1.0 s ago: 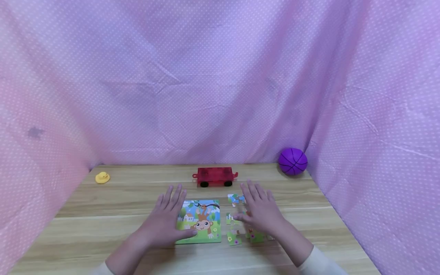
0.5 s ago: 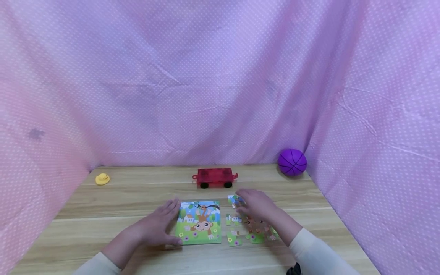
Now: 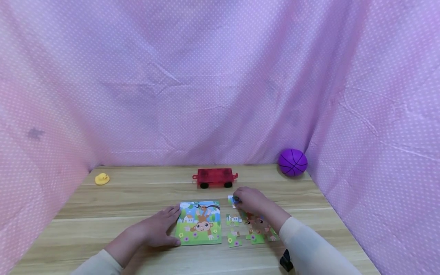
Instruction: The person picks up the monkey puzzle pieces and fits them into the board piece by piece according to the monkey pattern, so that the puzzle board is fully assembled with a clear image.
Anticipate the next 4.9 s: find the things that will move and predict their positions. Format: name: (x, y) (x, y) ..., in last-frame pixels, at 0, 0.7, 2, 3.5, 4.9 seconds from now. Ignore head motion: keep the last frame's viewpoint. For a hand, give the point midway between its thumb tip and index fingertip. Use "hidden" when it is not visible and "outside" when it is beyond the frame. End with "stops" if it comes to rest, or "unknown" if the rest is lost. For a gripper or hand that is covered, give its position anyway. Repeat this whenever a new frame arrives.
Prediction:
sky and leaves corner puzzle piece: (234, 201) (232, 199) (191, 208) (187, 208) (187, 208)
right hand: (233, 205) (232, 204) (193, 216) (186, 216) (247, 203)

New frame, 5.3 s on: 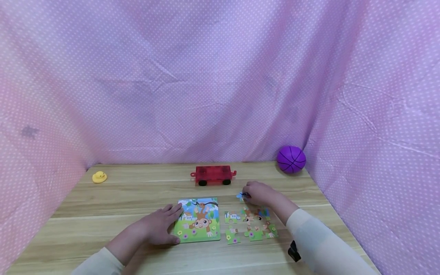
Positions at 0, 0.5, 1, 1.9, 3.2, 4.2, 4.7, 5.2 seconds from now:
branch and monkey tail puzzle piece: (243, 196) (241, 196) (231, 195) (199, 204) stops
right hand: (244, 200) (243, 201) (232, 200) (199, 211) (194, 219) (225, 195) (249, 196) (257, 203)

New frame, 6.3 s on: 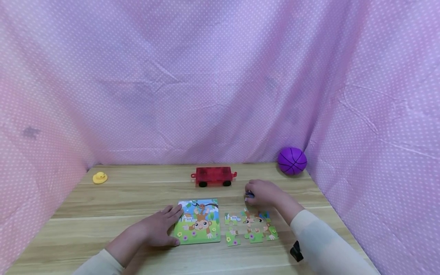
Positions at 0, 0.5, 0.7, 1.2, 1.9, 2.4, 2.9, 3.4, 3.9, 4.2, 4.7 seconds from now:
branch tip corner puzzle piece: (250, 196) (228, 197) (219, 199) (210, 204) (210, 205) (210, 205) (210, 205) stops
right hand: (246, 200) (224, 201) (215, 204) (206, 211) (204, 212) (203, 213) (204, 212) (220, 206) (232, 223) (233, 221) (231, 217)

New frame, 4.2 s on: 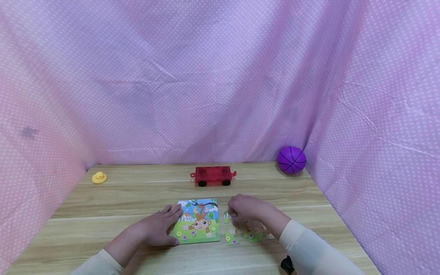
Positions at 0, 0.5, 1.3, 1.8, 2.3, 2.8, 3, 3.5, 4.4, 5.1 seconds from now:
little houses puzzle piece: (230, 218) (228, 213) (196, 216) (187, 218) stops
right hand: (232, 220) (230, 217) (196, 224) (186, 226) (186, 224) (187, 231) (187, 231) (190, 224) (239, 209) (244, 217)

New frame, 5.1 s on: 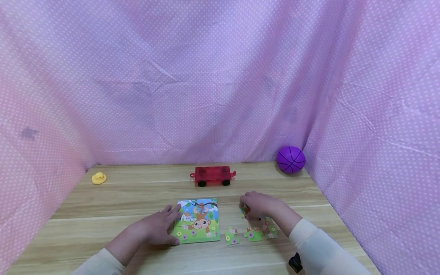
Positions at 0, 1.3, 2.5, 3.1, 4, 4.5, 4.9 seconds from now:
monkey body center puzzle piece: (246, 214) (241, 211) (202, 217) (198, 218) stops
right hand: (243, 216) (238, 214) (198, 222) (194, 223) (195, 230) (203, 218) (229, 207)

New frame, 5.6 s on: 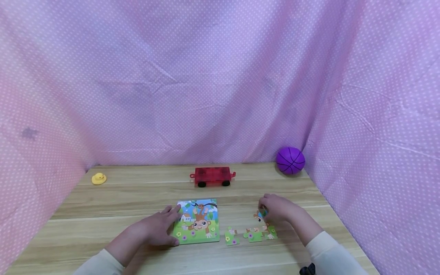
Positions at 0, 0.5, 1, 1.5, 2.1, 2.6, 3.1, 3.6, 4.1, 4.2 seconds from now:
monkey eye and ear puzzle piece: (262, 216) (261, 216) (257, 213) (245, 209) (217, 215) (209, 218) stops
right hand: (263, 218) (263, 219) (260, 213) (249, 207) (219, 211) (209, 214) (203, 224) stops

